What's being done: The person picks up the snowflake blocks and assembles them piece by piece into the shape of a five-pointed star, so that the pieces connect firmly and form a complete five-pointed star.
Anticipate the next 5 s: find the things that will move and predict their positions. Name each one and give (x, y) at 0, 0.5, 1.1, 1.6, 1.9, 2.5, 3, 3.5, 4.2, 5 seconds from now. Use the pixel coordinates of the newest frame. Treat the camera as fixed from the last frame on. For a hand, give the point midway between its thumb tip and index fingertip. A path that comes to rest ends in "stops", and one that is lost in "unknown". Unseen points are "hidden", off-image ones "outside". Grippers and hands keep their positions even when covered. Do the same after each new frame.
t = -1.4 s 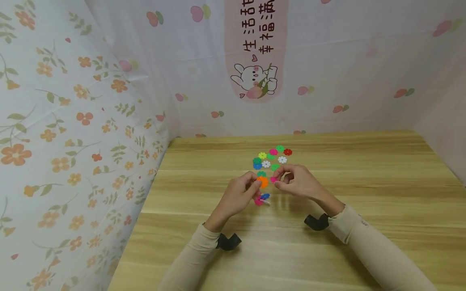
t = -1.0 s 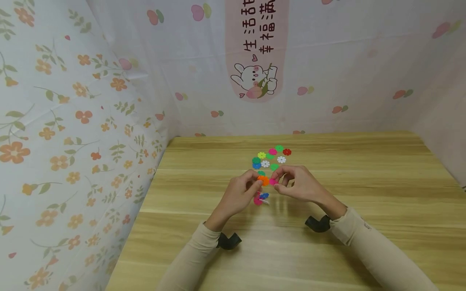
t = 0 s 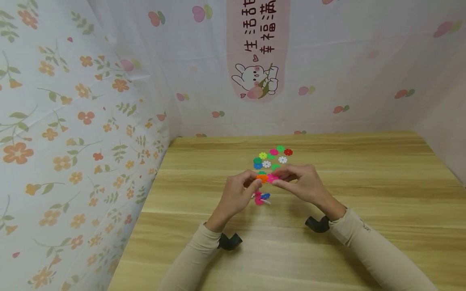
orange snowflake block: (263, 178) (258, 174) (239, 169) (237, 170) (238, 170) (242, 171) (256, 176) (268, 181) (266, 182) (261, 181)
pink snowflake block: (272, 178) (267, 174) (248, 168) (247, 169) (247, 169) (252, 170) (266, 177) (276, 185) (274, 187) (269, 184)
light green snowflake block: (254, 179) (254, 179) (254, 179) (254, 179) (253, 181) (259, 180) (278, 178) (281, 178) (274, 181) (267, 179)
left hand: (264, 182) (259, 180) (242, 173) (240, 175) (240, 175) (245, 175) (259, 181) (270, 185) (268, 185) (263, 184)
right hand: (276, 181) (273, 177) (262, 173) (257, 180) (257, 181) (264, 183) (281, 180) (282, 181) (278, 182) (275, 181)

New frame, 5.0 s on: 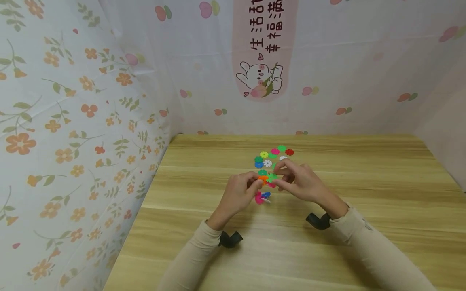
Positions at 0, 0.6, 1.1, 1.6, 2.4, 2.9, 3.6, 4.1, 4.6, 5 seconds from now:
orange snowflake block: (263, 179) (250, 171) (248, 175) (248, 181) (247, 187) hidden hidden hidden (248, 188) (248, 188)
pink snowflake block: (272, 184) (259, 175) (255, 177) (254, 183) (251, 187) hidden hidden hidden hidden hidden
light green snowflake block: (272, 178) (258, 169) (255, 171) (253, 178) (251, 181) hidden hidden hidden hidden hidden
light green snowflake block: (277, 167) (277, 167) (277, 167) (277, 167) (278, 170) (273, 177) (258, 176) (254, 174) stops
left hand: (266, 183) (253, 174) (250, 175) (249, 179) (250, 177) (257, 177) (260, 183) (257, 180) stops
right hand: (277, 180) (291, 151) (283, 162) (280, 169) (282, 172) (277, 175) (266, 173) (269, 167) (267, 173) (265, 173)

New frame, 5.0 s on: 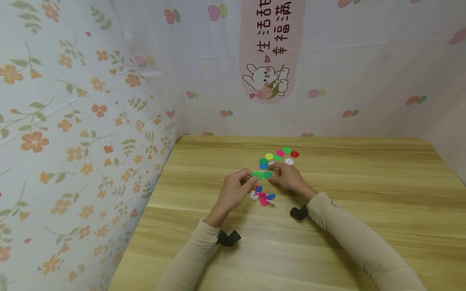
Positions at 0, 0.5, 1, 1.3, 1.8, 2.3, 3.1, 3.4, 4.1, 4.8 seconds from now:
right hand: (270, 175) (270, 176) (271, 176) (271, 178) (275, 169) (277, 171) (275, 175) (275, 181) (299, 155) (294, 164)

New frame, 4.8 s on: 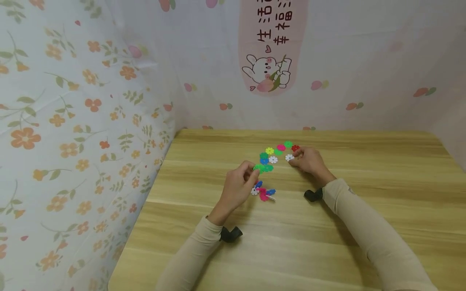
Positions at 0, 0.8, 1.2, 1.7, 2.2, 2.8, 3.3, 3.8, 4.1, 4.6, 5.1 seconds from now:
light green snowflake block: (258, 167) (255, 170) (259, 169) (266, 172) (266, 176) (269, 180) (268, 175) (268, 173) (266, 168) (267, 170) (268, 176)
dark green snowflake block: (268, 168) (263, 170) (268, 170) (274, 176) (274, 181) (275, 187) (274, 180) (275, 179) (274, 173) (272, 173) (274, 178)
white snowflake block: (290, 158) (285, 159) (283, 164) (277, 169) (276, 174) (278, 178) (279, 173) (275, 173) (274, 168) (273, 167) (274, 172)
left hand: (261, 172) (257, 173) (261, 173) (266, 177) (268, 179) (271, 179) (268, 176) (269, 175) (266, 171) (266, 169) (267, 174)
right hand: (295, 160) (289, 158) (286, 163) (282, 168) (280, 172) (282, 178) (283, 171) (279, 172) (277, 166) (300, 149) (304, 149)

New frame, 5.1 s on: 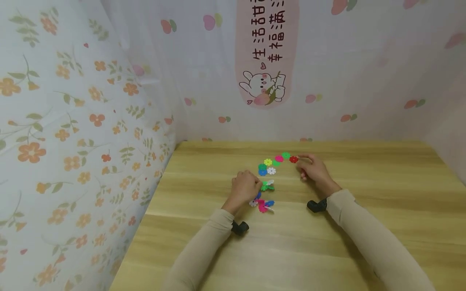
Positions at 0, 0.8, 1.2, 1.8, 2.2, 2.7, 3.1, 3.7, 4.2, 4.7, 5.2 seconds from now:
white snowflake block: (270, 182) (260, 186) stops
red snowflake block: (293, 159) (289, 160) (289, 160) (290, 163) (291, 166) (280, 176) (267, 181) (257, 181) (252, 180) (253, 179) (256, 178)
left hand: (265, 185) (257, 178) (251, 174) (253, 179) (255, 179) (265, 181) (270, 183) (263, 183) (258, 181) stops
right hand: (301, 159) (295, 160) (292, 161) (293, 165) (295, 167) (285, 174) (273, 178) (268, 175) (274, 166) (273, 170) (277, 173)

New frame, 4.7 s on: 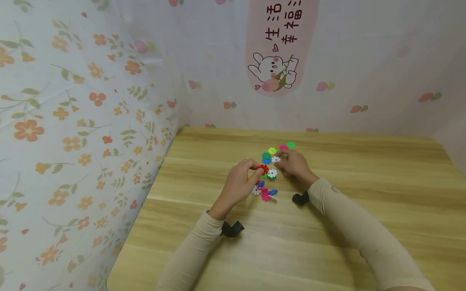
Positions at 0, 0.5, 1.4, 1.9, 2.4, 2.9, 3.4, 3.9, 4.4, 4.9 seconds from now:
white snowflake block: (275, 159) (279, 163) (280, 168) (278, 167) (273, 169) (265, 165) (266, 166) (267, 165) (269, 167) (272, 169)
light green snowflake block: (291, 145) (291, 145) (291, 145) (291, 145) (291, 145) (291, 145) (292, 146) (291, 146) (292, 150) (287, 160)
right hand: (278, 160) (283, 163) (284, 166) (283, 165) (279, 167) (281, 153) (290, 147) (293, 145) (294, 155) (291, 160)

